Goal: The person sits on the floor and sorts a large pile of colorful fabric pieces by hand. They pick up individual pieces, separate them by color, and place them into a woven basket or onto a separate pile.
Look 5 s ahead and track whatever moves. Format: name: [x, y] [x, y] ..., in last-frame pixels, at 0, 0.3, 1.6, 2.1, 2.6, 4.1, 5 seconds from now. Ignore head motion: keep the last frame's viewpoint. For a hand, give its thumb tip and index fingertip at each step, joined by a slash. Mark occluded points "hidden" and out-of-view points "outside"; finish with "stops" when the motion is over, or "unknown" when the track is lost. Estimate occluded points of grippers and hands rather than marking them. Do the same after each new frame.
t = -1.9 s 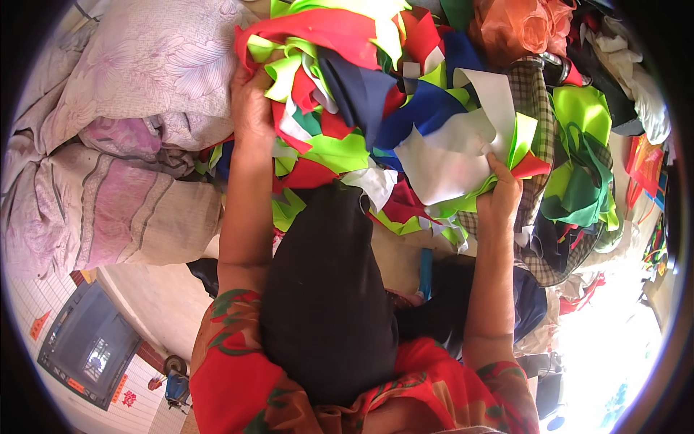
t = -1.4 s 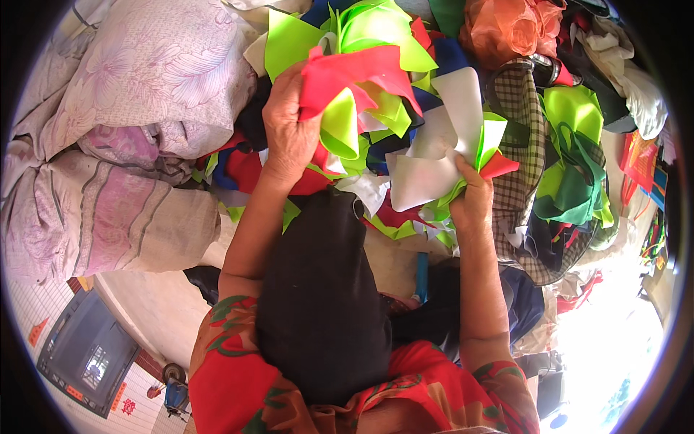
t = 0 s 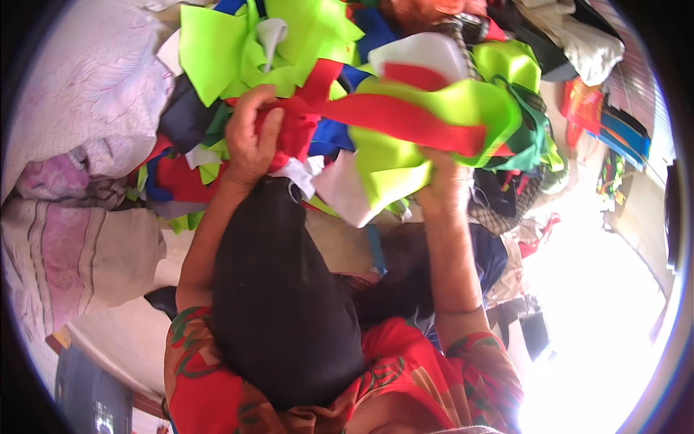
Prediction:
white, lime and red fabric bundle: [418, 125] [614, 212] [501, 128] stops
large red fabric scrap: [309, 114] [318, 117] [310, 109] [240, 61] [265, 32] stops
folded red fabric piece: hidden [394, 138] [367, 148] [433, 95] [415, 110] [312, 199] [342, 147]
navy fabric piece: hidden hidden hidden hidden hidden [356, 101] [330, 61]
left hand: [287, 113]/[279, 96] [287, 110]/[271, 87] [295, 119]/[294, 89] [216, 63]/[207, 50] [342, 100]/[362, 76] [316, 101]/[306, 68] [305, 78]/[310, 65]
right hand: [435, 139]/[444, 111] [620, 219]/[623, 201] [370, 134]/[377, 119] [466, 108]/[477, 84] [452, 120]/[457, 104] [323, 184]/[319, 175] [352, 169]/[384, 100]

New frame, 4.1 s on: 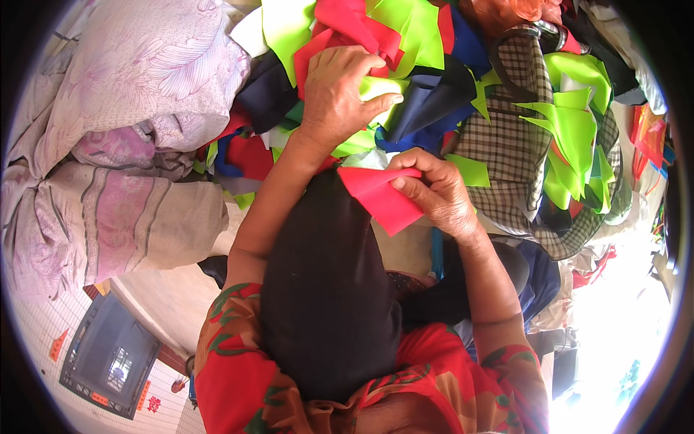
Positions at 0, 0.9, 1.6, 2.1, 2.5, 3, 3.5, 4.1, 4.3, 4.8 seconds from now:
folded red fabric piece: [382, 195] [417, 148] [394, 201] [389, 205] [406, 191] [431, 168] [446, 160] [481, 144] [487, 136] [487, 151]
navy fabric piece: [432, 100] [408, 60] [385, 172] [377, 184] [400, 171] [428, 140] [451, 145] [519, 107] [523, 106] [512, 118]
blue fabric piece: hidden [445, 117] [445, 117] [413, 77] [346, 41] [395, 85] [428, 121] [483, 78] [490, 81] [476, 85]
lime green fabric piece: hidden hidden [366, 128] [366, 128] [366, 128] [366, 128] [366, 128] [366, 128] [375, 127] [322, 50]
left hand: [392, 96]/[381, 62] [382, 75]/[387, 62] [438, 101]/[464, 70] [377, 68]/[368, 55] [310, 43]/[304, 31] [384, 94]/[381, 66] [359, 84]/[357, 80] [361, 148]/[377, 114] [352, 128]/[368, 110] [307, 20]/[318, 16]
right hand: [394, 181]/[391, 171] [425, 170]/[460, 103] [389, 213]/[395, 184] [382, 221]/[394, 198] [389, 206]/[404, 174] [415, 165]/[452, 93] [440, 146]/[454, 128] [510, 120]/[523, 107] [520, 117]/[533, 104] [504, 135]/[521, 106]

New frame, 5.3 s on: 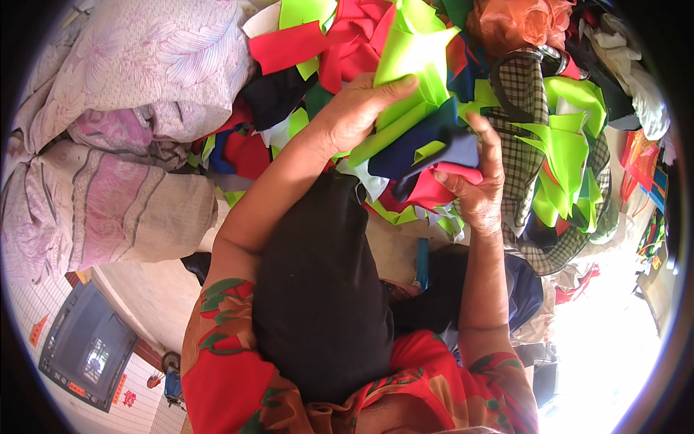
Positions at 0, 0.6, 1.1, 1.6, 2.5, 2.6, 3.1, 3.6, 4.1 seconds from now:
folded red fabric piece: [439, 182] [435, 172] [460, 163] [472, 164] [436, 190] [437, 190] [433, 197] [437, 200] [438, 192]
navy fabric piece: [450, 152] [444, 145] [481, 122] [510, 150] [426, 166] [427, 161] [432, 178] [438, 184] [417, 174]
blue fabric piece: [412, 146] [416, 139] [432, 138] [454, 124] [395, 182] [397, 179] [397, 184] [400, 188] hidden
lime green fabric piece: [412, 71] [447, 91] [455, 103] [508, 114] [447, 150] [441, 149] [414, 143] [414, 151] hidden
small red fabric scrap: hidden hidden [350, 46] [251, 33] [448, 123] [449, 118] [458, 140] [471, 130] [485, 160]
white fabric piece: hidden hidden hidden hidden [410, 59] [410, 59] [398, 55] [383, 44] [470, 110]
left hand: [411, 82]/[424, 79] [409, 99]/[406, 92] [364, 96]/[371, 66] [265, 26]/[266, 13] [457, 131]/[455, 123] [456, 131]/[454, 123] [399, 60]/[385, 55] [326, 16]/[355, 2] [455, 152]/[475, 138]
right hand: [436, 174]/[468, 114] [448, 153]/[464, 131] [474, 137]/[486, 119] [505, 162]/[515, 131] [435, 182]/[451, 117] [434, 177]/[443, 127] [439, 188]/[444, 147] [446, 191]/[456, 140] [443, 175]/[459, 121]

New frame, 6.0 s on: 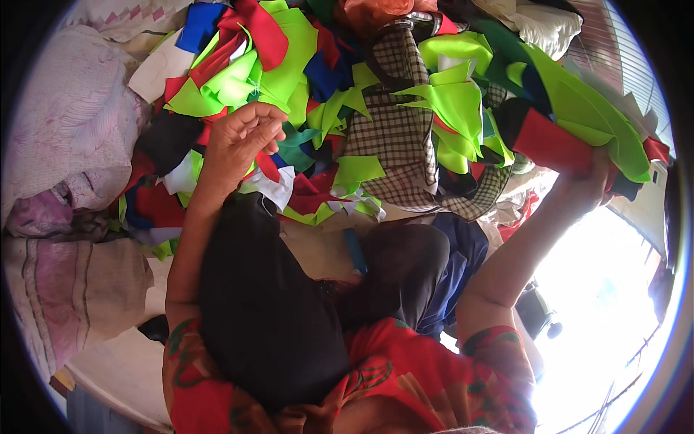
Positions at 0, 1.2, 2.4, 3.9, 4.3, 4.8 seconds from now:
folded red fabric piece: [553, 143] [441, 132] stops
navy fabric piece: [520, 109] [452, 108] stops
lime green fabric piece: [591, 114] [441, 64] stops
small red fabric scrap: [654, 150] [446, 37] stops
bunch of lime green fabric pieces: [260, 76] [280, 76] [331, 119] [327, 136] [336, 140] [332, 145]
left hand: [275, 121]/[282, 118] [271, 77]/[266, 67] [325, 147]/[321, 142] [308, 128]/[302, 130] [307, 128]/[312, 125] [316, 134]/[318, 131]
right hand: [583, 139]/[597, 138] [335, 139]/[332, 133] [365, 129]/[342, 105] [343, 129]/[337, 116] [346, 131]/[346, 116] [333, 132]/[329, 121]

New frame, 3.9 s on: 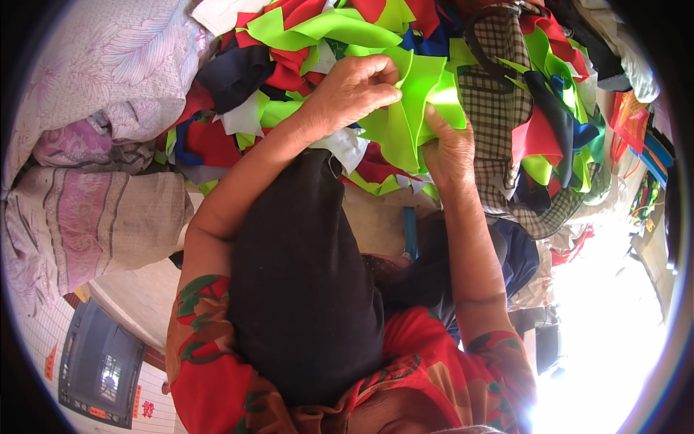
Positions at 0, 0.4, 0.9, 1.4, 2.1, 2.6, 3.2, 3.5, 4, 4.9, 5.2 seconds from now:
bunch of lime green fabric pieces: [418, 106] [426, 113] [422, 117] [425, 106] [433, 132] [418, 136] [422, 131] [428, 119] [435, 124] [430, 122] [434, 130]
left hand: [398, 92]/[390, 92] [397, 92]/[403, 90] [406, 101]/[409, 98] [361, 46]/[371, 28] [418, 116]/[422, 102] [370, 48]/[370, 25] [412, 84]/[416, 72] [420, 131]/[439, 112] [360, 36]/[363, 20] [304, 29]/[308, 20] [285, 33]/[290, 30]
right hand: [435, 103]/[431, 87] [438, 105]/[440, 90] [425, 104]/[420, 90] [448, 107]/[440, 87] [458, 104]/[423, 94] [427, 117]/[428, 103] [446, 105]/[422, 98] [442, 112]/[417, 97] [448, 119]/[441, 105] [469, 110]/[447, 93] [464, 112]/[449, 96]

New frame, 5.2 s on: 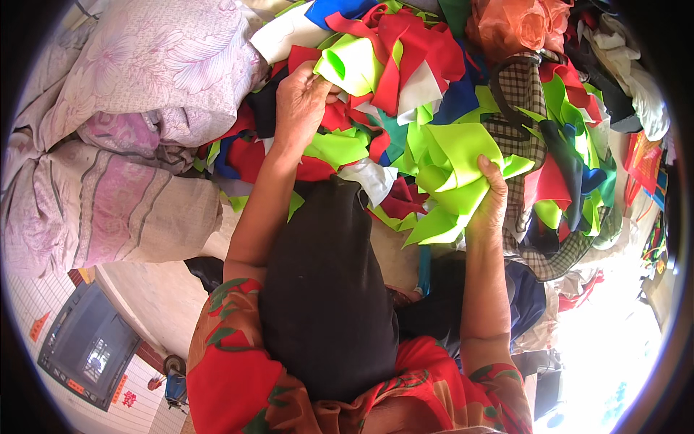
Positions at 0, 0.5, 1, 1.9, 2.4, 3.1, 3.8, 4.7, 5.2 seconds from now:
bunch of lime green fabric pieces: [455, 174] [448, 178] [430, 186] [425, 193] [411, 197] [411, 198] [446, 188] [411, 204] [423, 197]
bright blue fabric scrap: [336, 11] [336, 11] [336, 11] [336, 11] [336, 11] [333, 17] [375, 10] [358, 3] [377, 6]
bunch of red, white and lime scraps: [412, 60] [412, 60] [412, 60] [412, 60] [378, 55] [365, 78] [342, 77] [370, 81] [370, 81]
left hand: [331, 69]/[335, 67] [275, 76]/[289, 52] [417, 142]/[414, 124] [416, 143]/[413, 137] [434, 102]/[461, 84] [318, 44]/[317, 35] [292, 56]/[279, 44] [394, 47]/[402, 28] [350, 19]/[350, 14]
right hand: [483, 158]/[472, 142] [467, 173]/[465, 132] [434, 185]/[439, 152] [413, 204]/[459, 127] [399, 212]/[414, 155] [402, 211]/[418, 161] [444, 182]/[458, 149] [401, 215]/[405, 180] [419, 203]/[420, 169]

